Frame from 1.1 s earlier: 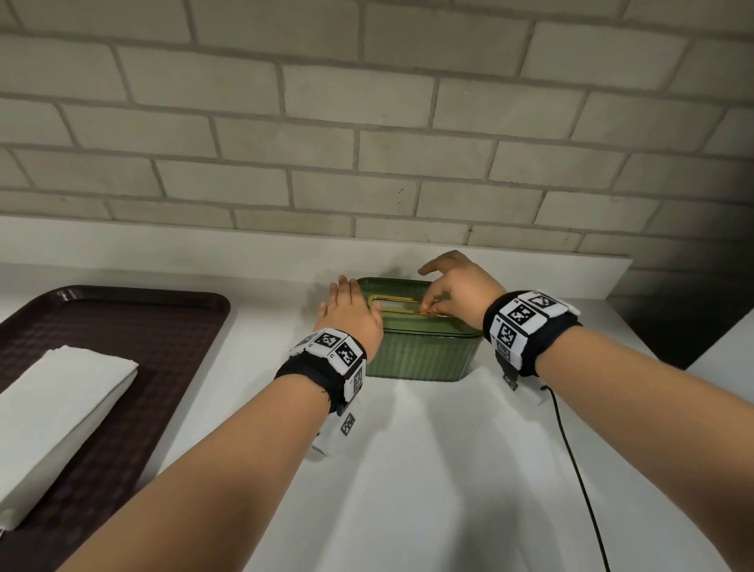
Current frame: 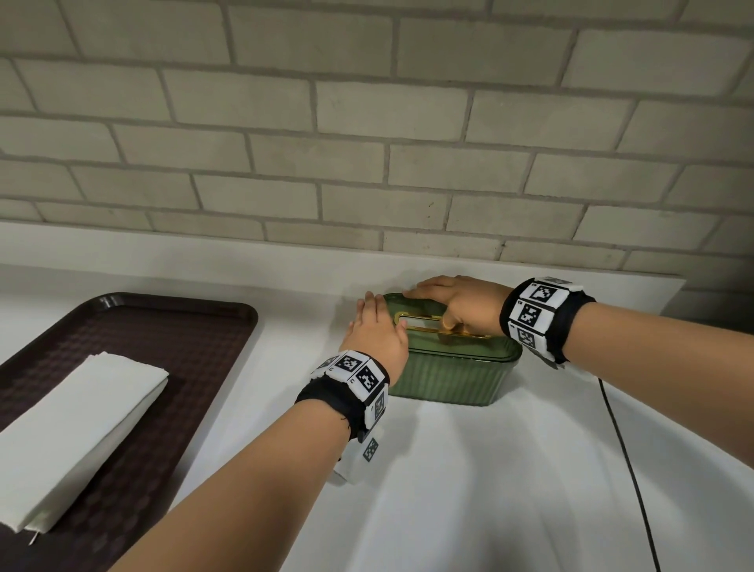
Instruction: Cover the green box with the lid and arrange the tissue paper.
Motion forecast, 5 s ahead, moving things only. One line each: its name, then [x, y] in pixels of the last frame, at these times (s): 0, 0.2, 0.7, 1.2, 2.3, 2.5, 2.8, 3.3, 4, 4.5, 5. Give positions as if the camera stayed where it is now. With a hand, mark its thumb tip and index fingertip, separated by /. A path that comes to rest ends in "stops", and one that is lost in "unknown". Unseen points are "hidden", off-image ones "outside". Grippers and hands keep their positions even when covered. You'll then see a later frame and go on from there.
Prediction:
white tissue paper: [422, 324] [422, 324] [424, 324] [433, 324] [424, 325] [427, 325] [440, 330] [441, 336] [452, 333] stops
left hand: [399, 318]/[378, 294] [397, 318]/[378, 293] [399, 319]/[380, 294] [399, 320]/[380, 295] [400, 320]/[379, 295] [405, 320]/[392, 293] [432, 321]/[434, 317] [451, 327]/[439, 318] [445, 317]/[439, 318] [445, 323]/[437, 307] [450, 313]/[436, 309]
right hand: [449, 325]/[403, 289] [440, 323]/[401, 291] [445, 329]/[445, 332] [456, 321]/[455, 320] [441, 325]/[446, 329] [457, 338]/[453, 336] [447, 337]/[451, 341] [459, 345]/[448, 343] [463, 316]/[449, 311] [453, 324]/[437, 329] [447, 327]/[445, 323]

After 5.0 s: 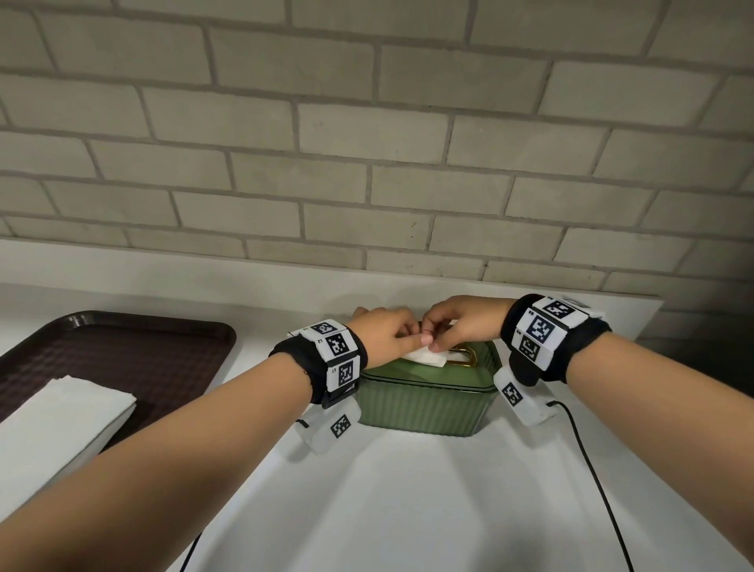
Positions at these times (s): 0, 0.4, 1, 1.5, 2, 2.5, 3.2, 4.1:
left hand: [430, 335]/[417, 331] [438, 337]/[422, 336] [420, 339]/[405, 323] [428, 335]/[417, 329] [430, 349]/[419, 338] [428, 339]/[415, 333] [408, 343]/[393, 334] [392, 351]/[397, 315]
right hand: [428, 349]/[426, 346] [432, 341]/[431, 338] [435, 352]/[436, 348] [436, 347]/[440, 343] [440, 341]/[437, 338] [443, 348]/[439, 341] [451, 351]/[475, 355] [465, 346]/[461, 343]

